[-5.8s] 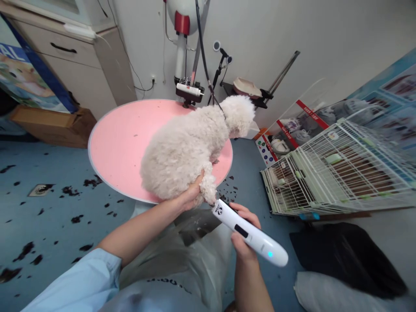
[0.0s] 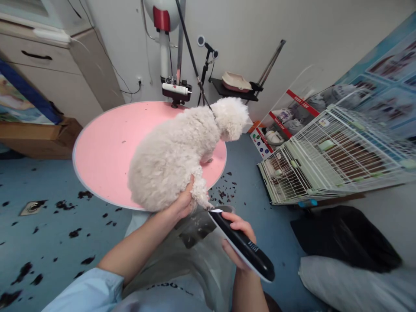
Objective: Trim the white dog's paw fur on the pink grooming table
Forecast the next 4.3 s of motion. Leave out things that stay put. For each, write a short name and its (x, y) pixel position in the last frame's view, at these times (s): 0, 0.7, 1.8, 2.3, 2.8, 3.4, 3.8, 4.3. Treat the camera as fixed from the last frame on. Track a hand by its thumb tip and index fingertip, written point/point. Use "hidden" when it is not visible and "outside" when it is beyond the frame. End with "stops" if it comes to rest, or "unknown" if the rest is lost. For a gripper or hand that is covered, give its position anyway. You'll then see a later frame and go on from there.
white and black electric pet clipper: (242, 245) (225, 234) (201, 136) (260, 181) (214, 211) (224, 225) (242, 228) (246, 224)
fluffy white dog: (178, 153) hidden hidden (183, 157) (198, 142) (201, 137) (200, 136) (194, 131)
right hand: (225, 242)/(234, 229) (213, 234)/(216, 221) (205, 126)/(196, 135) (269, 173)/(252, 175) (220, 205)/(209, 208) (226, 223)/(220, 218) (244, 229)/(239, 220) (244, 221)/(241, 214)

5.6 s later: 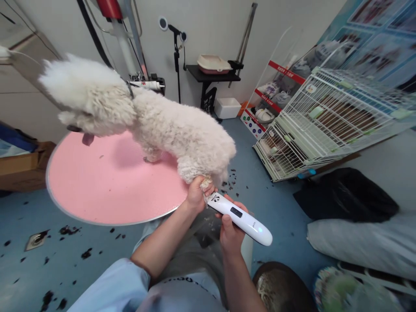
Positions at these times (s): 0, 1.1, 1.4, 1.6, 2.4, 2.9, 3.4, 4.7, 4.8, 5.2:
white and black electric pet clipper: (239, 218) (225, 234) (230, 238) (229, 236) (229, 230) (238, 217) (235, 223) (228, 202) (227, 202) (238, 212)
left hand: (208, 179)/(203, 188) (205, 173)/(202, 184) (205, 171)/(203, 180) (206, 170)/(203, 180) (205, 173)/(203, 179) (201, 172)/(204, 175) (203, 173)/(205, 176) (199, 173)/(202, 176) stops
right hand: (224, 213)/(236, 205) (212, 228)/(224, 216) (214, 227)/(227, 218) (213, 226)/(226, 216) (211, 226)/(221, 213) (229, 214)/(234, 206) (221, 213)/(230, 209) (226, 204)/(224, 194) (228, 204)/(224, 194) (228, 208)/(232, 201)

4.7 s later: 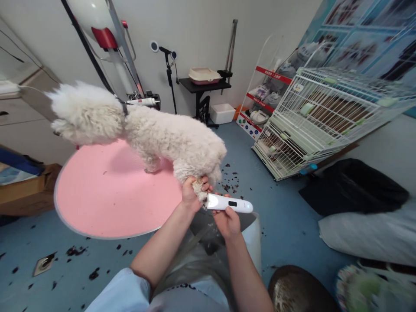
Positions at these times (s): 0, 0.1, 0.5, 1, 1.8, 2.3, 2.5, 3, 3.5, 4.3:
white and black electric pet clipper: (229, 204) (227, 204) (239, 212) (239, 218) (230, 227) (242, 218) (238, 224) (246, 213) (242, 209) (238, 203)
right hand: (226, 206)/(225, 196) (228, 206)/(224, 197) (228, 209)/(233, 202) (221, 208)/(229, 203) (219, 221)/(226, 205) (226, 219)/(234, 206) (220, 226)/(227, 210) (233, 216)/(235, 204) (227, 215)/(230, 200) (221, 200)/(229, 195)

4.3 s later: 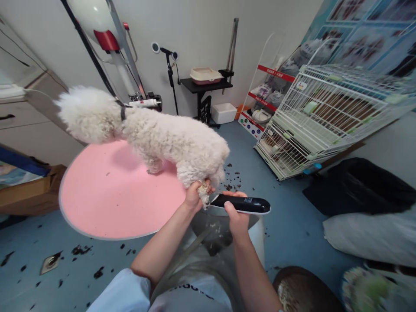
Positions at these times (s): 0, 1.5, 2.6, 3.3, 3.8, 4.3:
white and black electric pet clipper: (240, 205) (229, 216) (219, 213) (230, 230) (220, 228) (220, 224)
fluffy white dog: (153, 136) (149, 136) (141, 131) (145, 133) (147, 135) (148, 136)
left hand: (204, 183)/(205, 184) (211, 177)/(211, 176) (207, 161)/(211, 165) unknown
right hand: (223, 202)/(231, 196) (213, 211)/(222, 201) (229, 203)/(215, 208) (213, 222)/(231, 214) (203, 216)/(224, 212) (202, 213)/(223, 203)

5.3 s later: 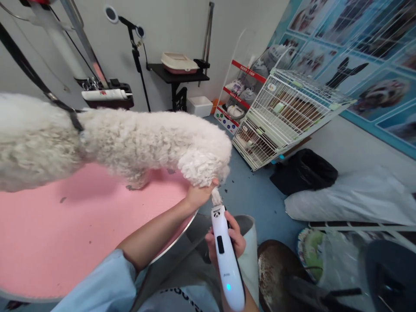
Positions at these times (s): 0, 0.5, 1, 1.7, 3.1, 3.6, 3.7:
white and black electric pet clipper: (226, 256) (217, 246) (215, 243) (234, 238) (250, 218) (250, 220) (248, 222)
right hand: (209, 233)/(227, 230) (202, 228)/(221, 226) (199, 226)/(217, 220) (215, 229)/(231, 218) (246, 214)/(246, 204) (246, 214)/(241, 206) (247, 216)/(241, 208)

